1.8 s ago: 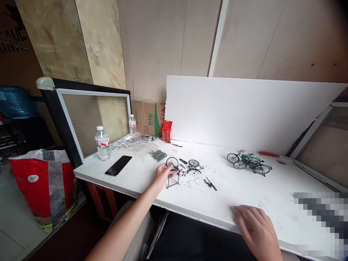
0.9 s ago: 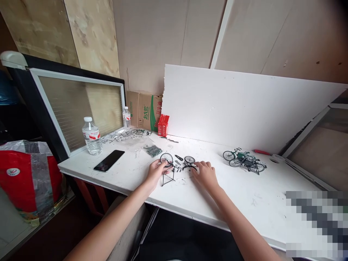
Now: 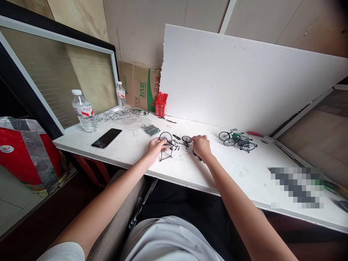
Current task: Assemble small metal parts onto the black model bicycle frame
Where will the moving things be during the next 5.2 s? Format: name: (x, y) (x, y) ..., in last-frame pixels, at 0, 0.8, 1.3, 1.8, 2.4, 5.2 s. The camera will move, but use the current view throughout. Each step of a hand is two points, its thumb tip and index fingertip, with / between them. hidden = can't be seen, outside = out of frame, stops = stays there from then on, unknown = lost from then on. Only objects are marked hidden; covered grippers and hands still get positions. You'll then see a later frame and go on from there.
black model bicycle frame with wheel: (167, 144) (167, 145) (168, 145) (170, 146) (172, 146) (193, 148)
left hand: (168, 140)/(166, 141) (169, 140)/(166, 141) (170, 140)/(167, 141) (172, 142)/(169, 142) (174, 142)/(171, 141) (196, 150)/(196, 144)
right hand: (196, 142)/(190, 141) (190, 141)/(185, 142) (191, 141)/(186, 142) (192, 142)/(190, 143) (192, 138)/(188, 139) (201, 146)/(196, 148)

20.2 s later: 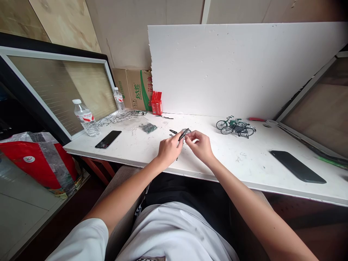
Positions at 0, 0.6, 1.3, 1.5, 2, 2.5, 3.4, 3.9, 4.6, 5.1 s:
left hand: (182, 139)/(182, 132) (183, 140)/(183, 131) (184, 141)/(184, 132) (183, 141)/(184, 131) (183, 141)/(184, 131) (183, 141)/(185, 132) (187, 142)/(188, 133) (185, 141)/(187, 135) (187, 143)/(189, 139) (186, 144)/(188, 139)

